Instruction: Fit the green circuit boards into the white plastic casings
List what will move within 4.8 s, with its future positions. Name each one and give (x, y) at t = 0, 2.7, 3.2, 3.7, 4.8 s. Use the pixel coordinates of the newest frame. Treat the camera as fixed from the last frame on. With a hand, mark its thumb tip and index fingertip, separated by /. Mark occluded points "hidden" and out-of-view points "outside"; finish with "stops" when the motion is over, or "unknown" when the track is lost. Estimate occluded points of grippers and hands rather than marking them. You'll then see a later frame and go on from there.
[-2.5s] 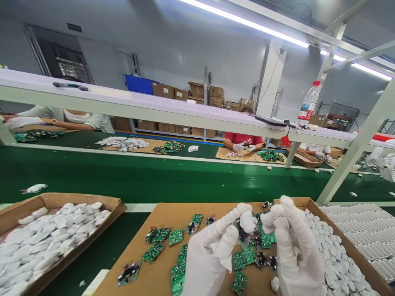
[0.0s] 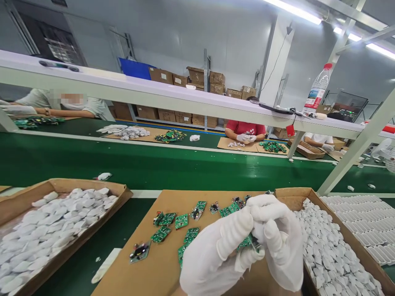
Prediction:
green circuit board: (253, 241) (252, 224) (248, 230) (247, 224) (231, 231)
white plastic casing: hidden (245, 232) (239, 233) (239, 228) (238, 222)
left hand: (260, 247)/(268, 213) (244, 219)/(261, 209) (247, 219)/(245, 222) (253, 223)/(247, 218) (240, 207)/(250, 223)
right hand: (266, 226)/(254, 221) (237, 250)/(251, 225) unknown

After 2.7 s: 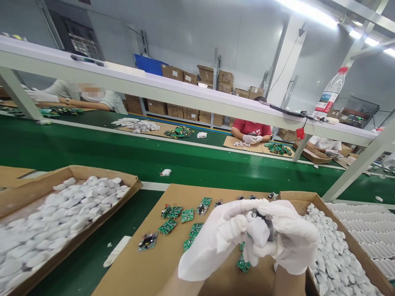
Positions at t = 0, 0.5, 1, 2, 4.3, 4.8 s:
green circuit board: (265, 224) (261, 229) (259, 223) (245, 228) (262, 219) (255, 224)
white plastic casing: (258, 230) (253, 231) (251, 227) (252, 220) (254, 224) (263, 216)
left hand: (260, 218)/(272, 210) (262, 217)/(257, 221) (265, 222)/(257, 217) (256, 205)/(262, 223) (264, 204)/(255, 219) (257, 200)/(271, 209)

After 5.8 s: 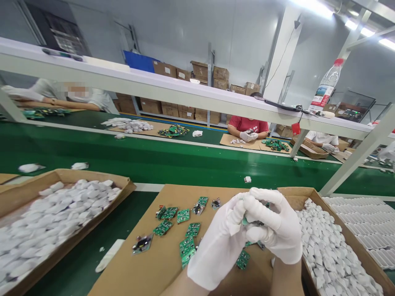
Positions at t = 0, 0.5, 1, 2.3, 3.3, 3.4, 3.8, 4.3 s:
green circuit board: (248, 220) (240, 222) (252, 231) (257, 226) (248, 223) (245, 223) (244, 236) hidden
white plastic casing: (253, 215) (254, 218) (255, 221) (249, 229) (256, 213) (253, 213) (249, 226) outside
left hand: (248, 200)/(257, 210) (246, 205)/(249, 213) (250, 206)/(265, 207) (267, 214)/(252, 227) (248, 203)/(254, 232) (246, 199)/(256, 229) (239, 206)/(253, 239) unknown
right hand: (252, 235)/(246, 196) (242, 258)/(230, 204) (255, 261)/(271, 191) (247, 228)/(234, 241) (263, 231)/(262, 192) (257, 232)/(264, 187) (251, 241)/(252, 199) outside

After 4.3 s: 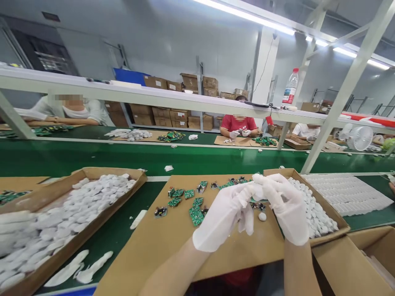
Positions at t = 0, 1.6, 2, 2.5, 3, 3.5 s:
white plastic casing: (257, 192) hidden outside (231, 190) (211, 189) (218, 188)
left hand: (256, 186)/(268, 201) outside (246, 258)/(249, 295) (234, 184)/(230, 204) (218, 187)/(212, 198) (219, 186)/(220, 201)
right hand: (265, 188)/(254, 178) outside (259, 290)/(271, 231) (235, 194)/(238, 175) (220, 194)/(214, 186) (226, 197)/(232, 177)

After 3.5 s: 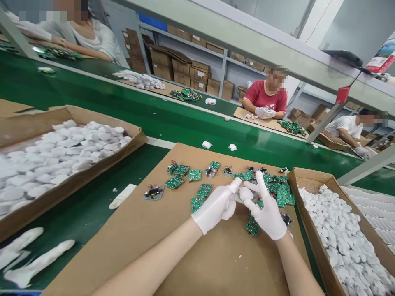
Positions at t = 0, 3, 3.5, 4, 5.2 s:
white plastic casing: (246, 194) (260, 157) stops
left hand: (241, 181)/(239, 204) (231, 183)/(233, 180) (232, 182)/(233, 181) (233, 183)/(235, 181) (234, 178)/(234, 184)

